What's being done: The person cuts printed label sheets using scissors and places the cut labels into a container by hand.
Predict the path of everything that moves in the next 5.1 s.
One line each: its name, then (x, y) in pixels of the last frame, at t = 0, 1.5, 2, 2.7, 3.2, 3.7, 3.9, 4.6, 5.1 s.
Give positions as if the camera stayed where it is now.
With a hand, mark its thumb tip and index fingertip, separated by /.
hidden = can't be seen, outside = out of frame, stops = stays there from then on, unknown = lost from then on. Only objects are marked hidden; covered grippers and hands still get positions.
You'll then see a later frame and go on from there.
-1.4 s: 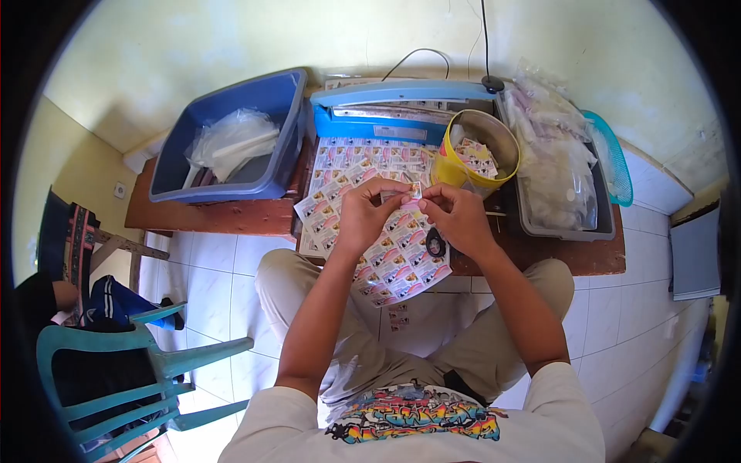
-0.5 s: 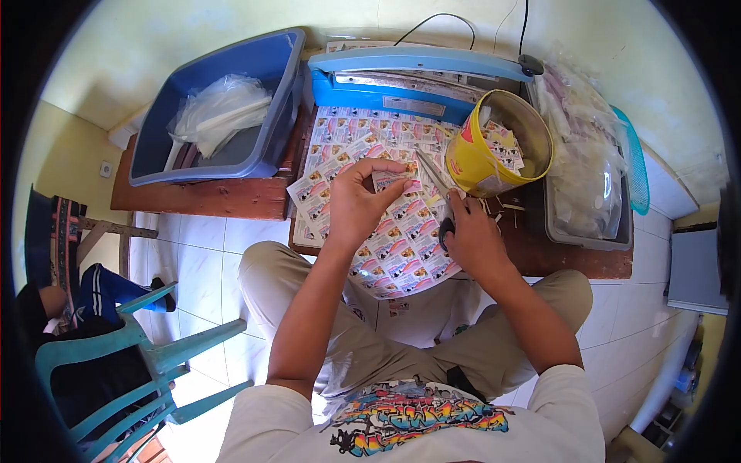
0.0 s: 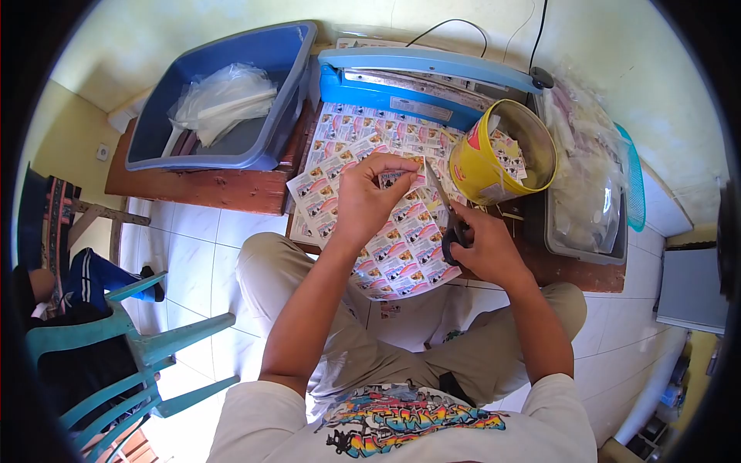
black-handled scissors: (447, 208) (432, 216) stops
right hand: (455, 251)/(454, 204) (418, 272)/(432, 195) (417, 270)/(433, 190) (418, 266)/(432, 192) stops

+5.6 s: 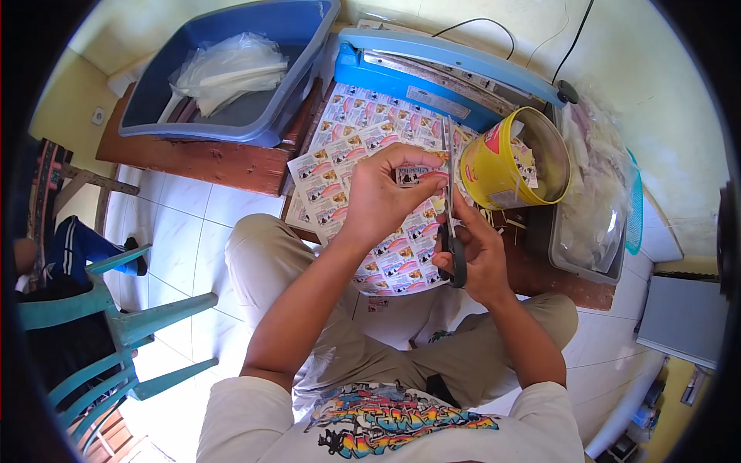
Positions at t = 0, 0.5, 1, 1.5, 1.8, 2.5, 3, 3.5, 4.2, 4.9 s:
small stack of printed labels: (421, 171) (423, 172) (424, 174) (425, 174) (425, 174) (421, 157) (419, 155) (424, 147) (412, 152) (419, 150)
left hand: (438, 183)/(435, 161) (439, 184)/(436, 164) (440, 186)/(438, 166) (442, 187)/(438, 166) (441, 188)/(438, 166) (434, 173)/(435, 157) (428, 168)/(427, 153) (429, 166)/(431, 157) (427, 169)/(426, 158) (430, 172)/(428, 155)
right hand: (427, 262)/(451, 188) (425, 259)/(455, 183) (429, 260)/(455, 186) (428, 260)/(455, 186) (427, 261)/(454, 186) (434, 245)/(459, 186) (444, 254)/(448, 205) (442, 245)/(447, 203) (430, 257)/(451, 196) (426, 275)/(447, 195)

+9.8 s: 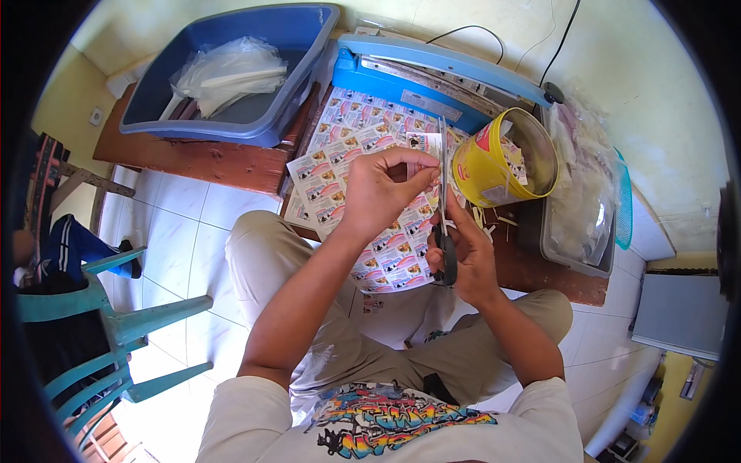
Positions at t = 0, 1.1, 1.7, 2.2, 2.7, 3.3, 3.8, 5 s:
black-handled scissors: (443, 208) (446, 205) (446, 205) (449, 203) (438, 208) (435, 208) (445, 238) (445, 238)
small stack of printed labels: (424, 157) (428, 161) (428, 161) (427, 157) (419, 154) (426, 152) (441, 178) (419, 185)
left hand: (430, 174)/(433, 164) (433, 178)/(434, 168) (433, 179)/(434, 168) (432, 179)/(434, 170) (422, 162)/(427, 145) (420, 175)/(429, 169) (428, 196)/(446, 180) (429, 194)/(427, 182)
right hand: (421, 259)/(446, 189) (426, 254)/(449, 186) (425, 253)/(449, 187) (428, 246)/(451, 185) (443, 250)/(444, 203) (436, 249)/(438, 204) (470, 194)/(468, 176) (453, 227)/(461, 205)

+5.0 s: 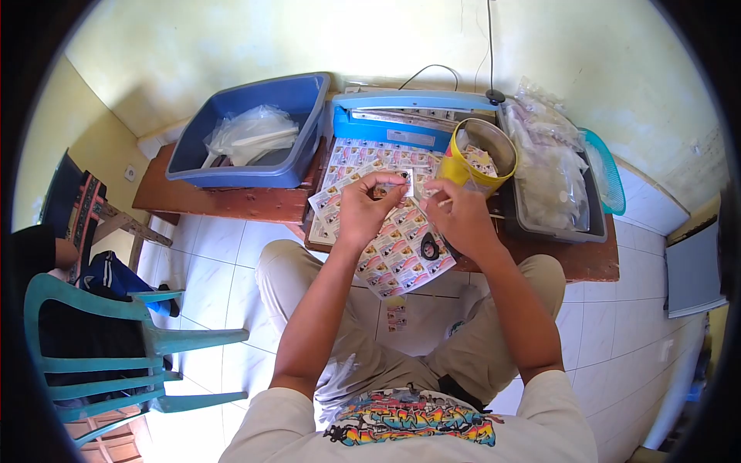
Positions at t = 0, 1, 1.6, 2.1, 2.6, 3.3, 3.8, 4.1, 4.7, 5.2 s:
black-handled scissors: (430, 228) (427, 199) stops
small stack of printed labels: (396, 184) (397, 163) stops
left hand: (404, 189)/(402, 182) (408, 171)/(404, 164) stops
right hand: (425, 207)/(430, 193) (431, 233)/(437, 189) (413, 237)/(421, 184) (412, 239)/(421, 185) (412, 239)/(421, 185) (409, 240)/(421, 181) (408, 241)/(421, 184) (408, 242)/(422, 184) (408, 233)/(423, 185) (411, 242)/(424, 185)

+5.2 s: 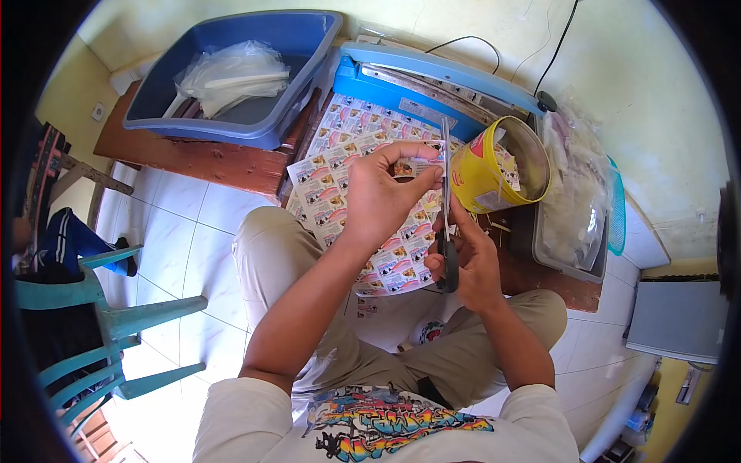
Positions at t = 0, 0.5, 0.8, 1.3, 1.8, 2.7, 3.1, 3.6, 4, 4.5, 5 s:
black-handled scissors: (446, 210) (450, 209) (450, 209) (450, 208) (450, 204) (436, 213) (436, 212) (447, 238) (447, 238) (447, 238) (436, 219)
small stack of printed labels: (419, 160) (423, 162) (423, 162) (423, 162) (417, 158) (427, 160) (425, 150) (420, 159) (424, 171) (428, 172) (431, 166)
left hand: (435, 171)/(431, 155) (437, 176)/(432, 160) (436, 176)/(432, 160) (438, 177)/(435, 160) (432, 170)/(431, 154) (437, 172)/(436, 161) (435, 175)/(440, 157) (418, 182)/(426, 174) (420, 192)/(428, 189) (432, 193)/(434, 182) (434, 186)/(437, 174)
right hand: (420, 266)/(448, 192) (425, 262)/(451, 190) (424, 261)/(451, 190) (425, 259)/(453, 189) (430, 249)/(451, 191) (437, 248)/(436, 208) (438, 245)/(439, 209) (430, 221)/(435, 192) (444, 195)/(439, 179) (446, 196)/(446, 182) (432, 252)/(445, 221)

